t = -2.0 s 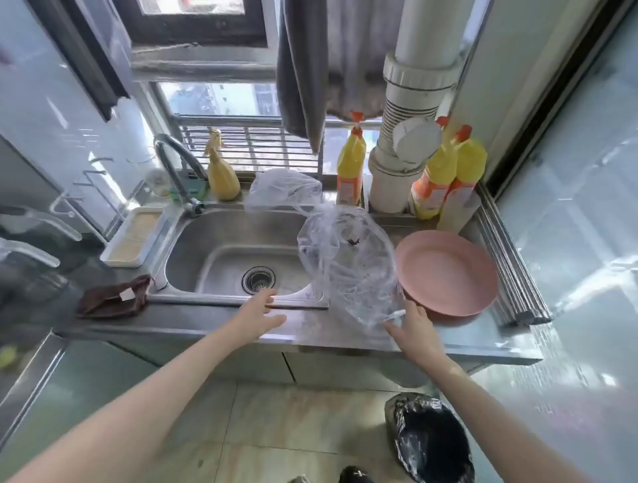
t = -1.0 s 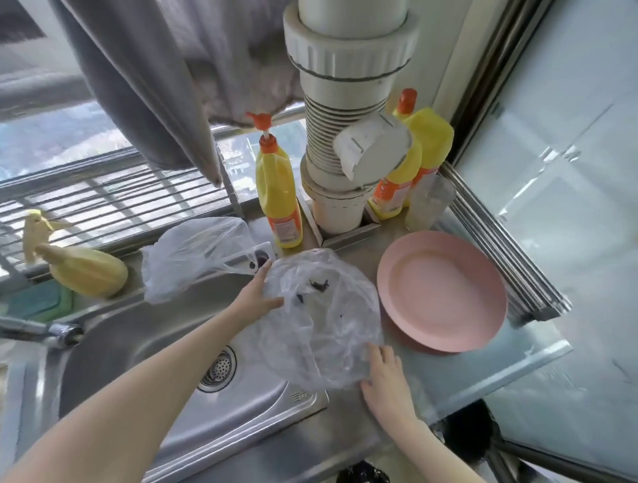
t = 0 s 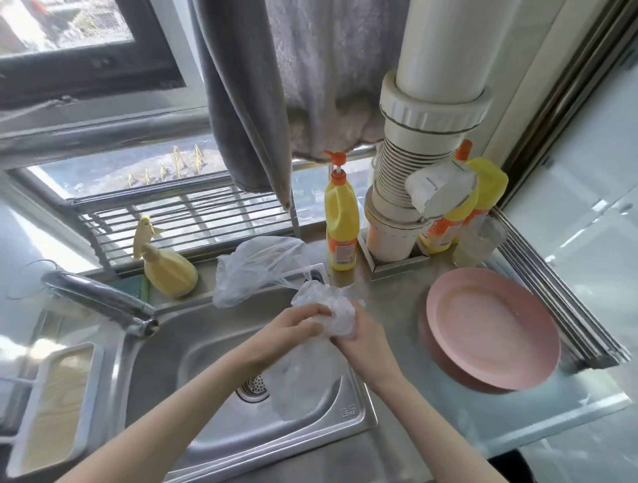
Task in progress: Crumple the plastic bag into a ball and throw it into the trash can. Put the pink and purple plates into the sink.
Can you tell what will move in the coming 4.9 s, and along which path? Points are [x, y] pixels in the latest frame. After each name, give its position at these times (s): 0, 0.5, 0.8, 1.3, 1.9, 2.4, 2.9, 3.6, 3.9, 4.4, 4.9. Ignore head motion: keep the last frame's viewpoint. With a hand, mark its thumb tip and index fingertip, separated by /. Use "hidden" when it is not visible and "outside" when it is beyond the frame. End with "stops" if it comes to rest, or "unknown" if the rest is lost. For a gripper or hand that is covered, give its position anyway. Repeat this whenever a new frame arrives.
large clear plastic bag: [311, 349] [336, 342] [338, 346] [346, 340] [422, 402] outside outside [484, 479] stops
small translucent plastic bag: [259, 267] [259, 267] [280, 262] [284, 271] [437, 358] outside outside [485, 476] stops
left hand: [325, 330]/[340, 320] [232, 280]/[254, 237] [258, 280]/[285, 247] [275, 265]/[272, 261] [432, 401]/[464, 325] outside outside [482, 480]/[481, 463] outside/[523, 478] [579, 475]/[575, 457] [479, 393]/[467, 375]
right hand: [325, 331]/[328, 307] [349, 321]/[345, 313] [348, 325]/[348, 313] [358, 324]/[355, 305] [432, 393]/[437, 351] outside outside outside/[511, 479] outside outside/[617, 471] [547, 402]/[555, 381]

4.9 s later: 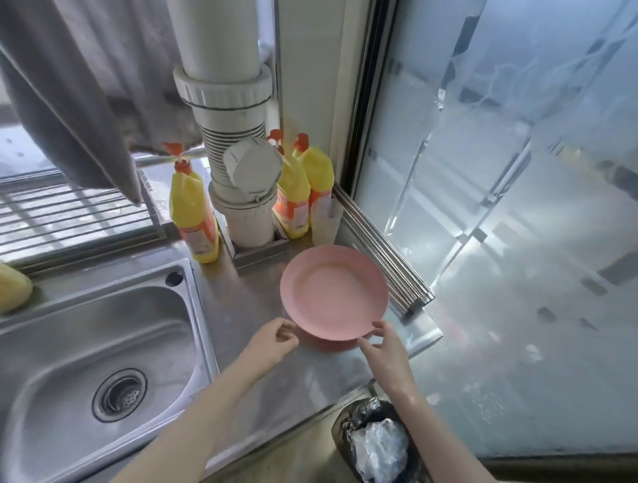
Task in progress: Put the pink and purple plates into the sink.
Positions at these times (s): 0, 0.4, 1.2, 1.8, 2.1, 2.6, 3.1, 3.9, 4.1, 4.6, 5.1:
pink plate: [334, 292] [336, 291] [192, 350] [70, 408] [77, 392] [96, 402] [91, 387] stops
left hand: [301, 341]/[297, 330] [276, 333]/[267, 323] [101, 470]/[81, 465] outside outside outside outside unknown
right hand: [359, 338]/[369, 321] [371, 311]/[373, 314] [259, 331]/[244, 323] [124, 416]/[108, 409] [117, 396]/[117, 386] [131, 383]/[134, 383] outside outside outside unknown

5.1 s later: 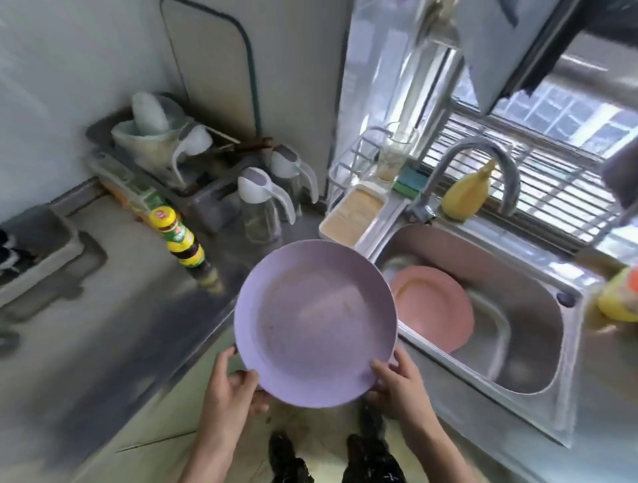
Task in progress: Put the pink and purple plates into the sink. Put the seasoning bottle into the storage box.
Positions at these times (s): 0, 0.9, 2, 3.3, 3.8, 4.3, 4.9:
purple plate: [316, 323] [453, 295] [452, 290] hidden hidden hidden hidden
slim sauce bottle with yellow cap and green label: [180, 240] [180, 240] [180, 240] [111, 248] [6, 188] [2, 204] outside
left hand: [258, 366]/[246, 343] [431, 340]/[388, 306] [294, 331]/[272, 319] [82, 345]/[55, 352] [79, 327]/[32, 326] [79, 328]/[33, 325] [11, 350]/outside
right hand: [365, 362]/[365, 336] [474, 332]/[469, 323] [355, 297]/[347, 293] [106, 265]/[109, 241] outside/[6, 186] outside/[4, 199] outside

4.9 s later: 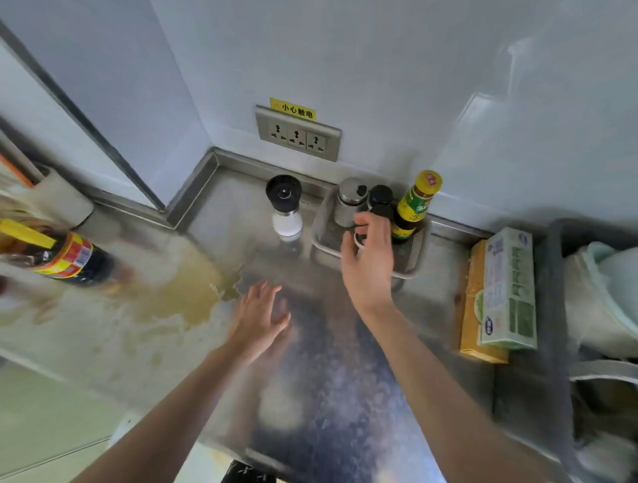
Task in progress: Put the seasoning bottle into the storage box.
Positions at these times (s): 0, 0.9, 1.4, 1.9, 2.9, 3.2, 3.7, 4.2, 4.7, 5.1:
white grinder with black top: [285, 205] [324, 201] [336, 220] stops
small bottle with red cap: hidden hidden hidden outside outside outside outside [0, 245] [223, 274] [342, 304]
large dark sauce jug with yellow cap: [55, 253] [55, 253] [55, 253] [55, 253] [55, 253] [55, 253] outside [41, 258] [285, 309] [431, 339]
left hand: [289, 311]/[278, 282] [271, 331]/[265, 303] [272, 339]/[267, 304] [275, 341]/[267, 306] outside outside outside outside [209, 307]/[215, 265] [353, 334]/[348, 302]
right hand: [349, 234]/[359, 215] [313, 201]/[336, 166] [323, 222]/[343, 190] [320, 232]/[350, 186] [27, 303]/[44, 275] outside/[15, 210] [19, 238]/[29, 245] [61, 231]/[67, 259] [304, 290]/[298, 321] [464, 336]/[453, 360]

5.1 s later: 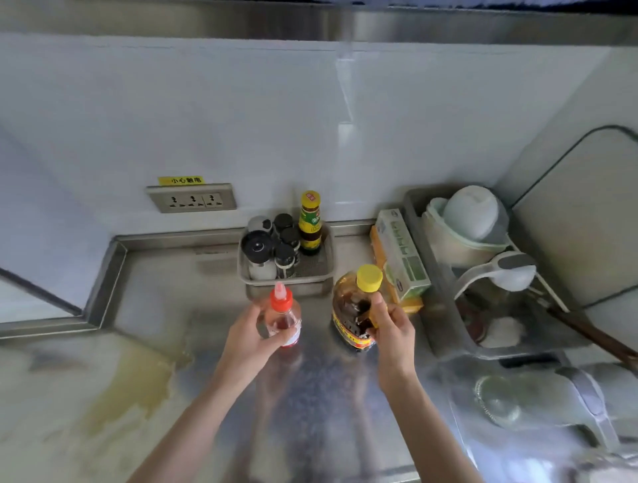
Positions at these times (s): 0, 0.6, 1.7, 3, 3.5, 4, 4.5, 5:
small bottle with red cap: [283, 316] [309, 255] [317, 252] stops
large dark sauce jug with yellow cap: [357, 309] [366, 301] [365, 298] [356, 227] [353, 221] [357, 227] stops
left hand: [299, 333]/[284, 310] [326, 265]/[307, 253] [324, 295]/[310, 265] [322, 314]/[310, 271] [320, 314]/[310, 272] [287, 295]/[288, 280] [244, 281]/[243, 278] [245, 275]/[246, 279]
right hand: [373, 294]/[375, 315] [389, 289]/[389, 308] [354, 307]/[397, 272] [354, 225]/[372, 184] [347, 224]/[378, 191] [366, 242]/[387, 213] [324, 273]/[326, 275] [325, 269]/[327, 276]

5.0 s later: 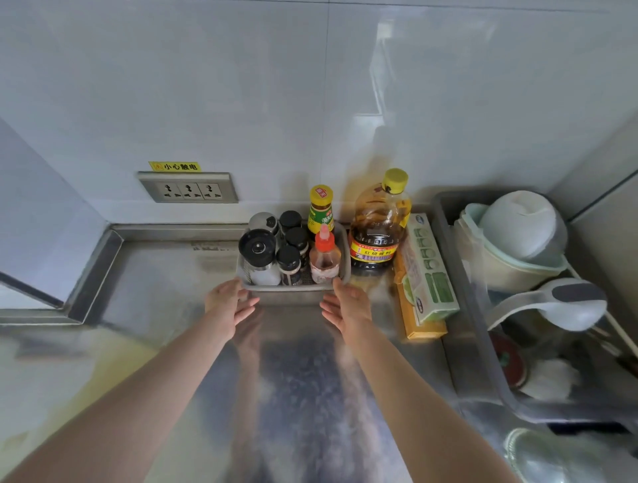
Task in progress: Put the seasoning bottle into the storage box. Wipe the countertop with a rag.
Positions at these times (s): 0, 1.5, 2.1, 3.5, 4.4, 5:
gray plastic storage basket: [293, 265] [352, 298] [352, 298] hidden hidden hidden
left hand: [241, 279]/[242, 282] outside outside unknown
right hand: [332, 279]/[334, 287] outside outside unknown

